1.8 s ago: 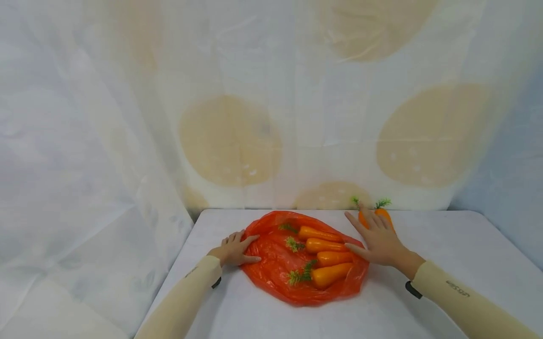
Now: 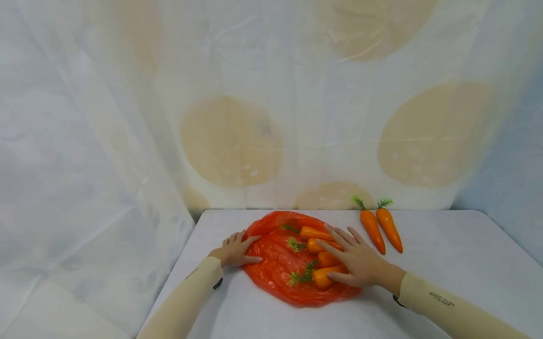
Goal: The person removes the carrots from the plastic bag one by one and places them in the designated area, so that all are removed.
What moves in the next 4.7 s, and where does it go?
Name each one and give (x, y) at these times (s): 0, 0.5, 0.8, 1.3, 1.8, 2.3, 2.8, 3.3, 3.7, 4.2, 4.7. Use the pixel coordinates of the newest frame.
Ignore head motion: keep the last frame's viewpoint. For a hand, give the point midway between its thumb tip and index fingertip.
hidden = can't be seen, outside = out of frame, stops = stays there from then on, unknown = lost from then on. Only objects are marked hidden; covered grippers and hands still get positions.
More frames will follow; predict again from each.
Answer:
orange toy carrot with light green leaves: (328, 275) (328, 275) (328, 275) (328, 275) (329, 279) (330, 281) (331, 280) (331, 280) (328, 278) (325, 263) (331, 242)
right hand: (323, 259) (319, 271) (317, 280) (318, 278) (322, 281) (319, 282) (322, 282) (323, 282) (318, 279) (318, 263) (324, 238)

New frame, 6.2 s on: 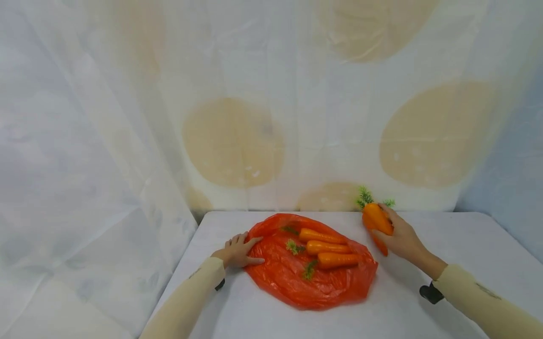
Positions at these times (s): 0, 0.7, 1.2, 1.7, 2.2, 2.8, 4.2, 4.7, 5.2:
orange toy carrot with light green leaves: (380, 222) (405, 216) (419, 216) (420, 222) (416, 229) stops
right hand: (376, 216) (402, 212) (417, 214) (422, 222) (419, 229) (415, 229) (443, 213) (433, 213) (398, 212)

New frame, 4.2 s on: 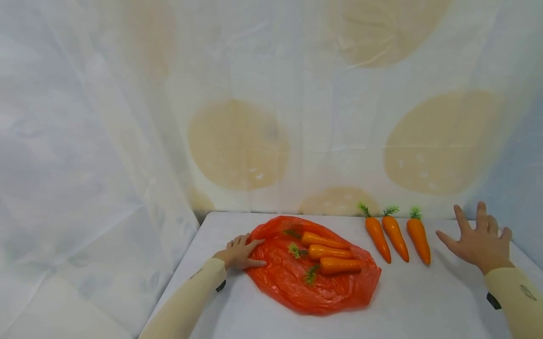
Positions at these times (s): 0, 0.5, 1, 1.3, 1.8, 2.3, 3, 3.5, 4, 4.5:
right hand: (448, 220) (438, 221) (402, 217) (379, 221) (353, 232) (340, 239) (334, 249) (333, 250) (334, 253) (332, 255)

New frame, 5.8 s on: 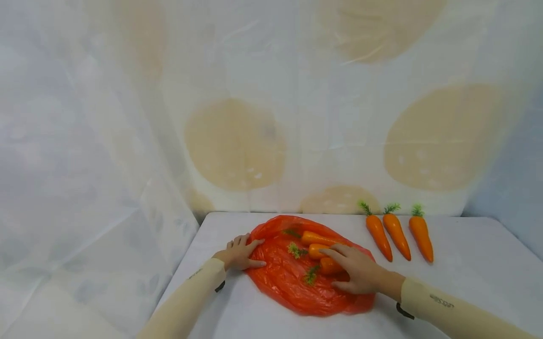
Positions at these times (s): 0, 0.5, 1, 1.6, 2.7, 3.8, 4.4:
orange toy carrot with dark green leaves: (337, 266) (339, 273) (336, 272) (341, 277) (331, 274) (332, 235) (366, 216)
right hand: (326, 268) (327, 275) (325, 274) (328, 278) (321, 274) (324, 230) (358, 209)

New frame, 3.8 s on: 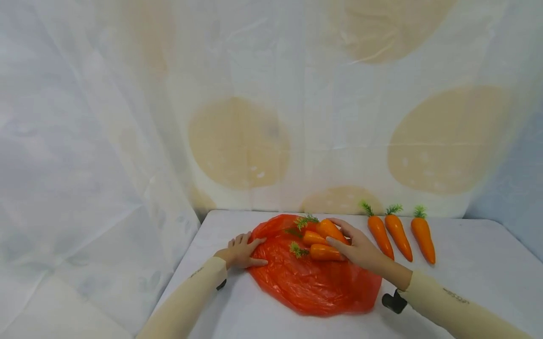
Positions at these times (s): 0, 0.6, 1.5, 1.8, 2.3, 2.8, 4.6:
orange toy carrot with dark green leaves: (335, 235) (369, 217) (410, 209) (418, 212) (434, 215) (453, 218) (459, 247)
right hand: (327, 230) (361, 210) (402, 202) (412, 205) (428, 209) (449, 212) (457, 243)

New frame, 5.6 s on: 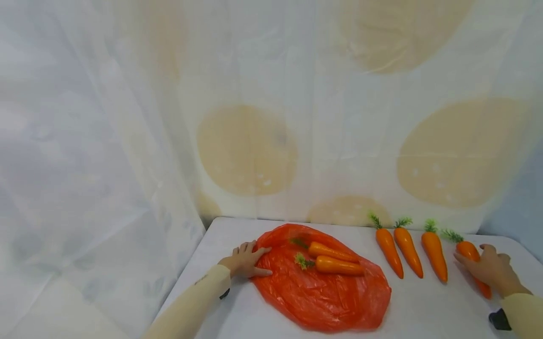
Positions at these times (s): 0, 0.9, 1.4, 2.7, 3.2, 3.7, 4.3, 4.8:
right hand: (471, 256) (456, 236) (433, 227) (374, 239) (355, 248) (346, 251) (331, 265) (325, 270)

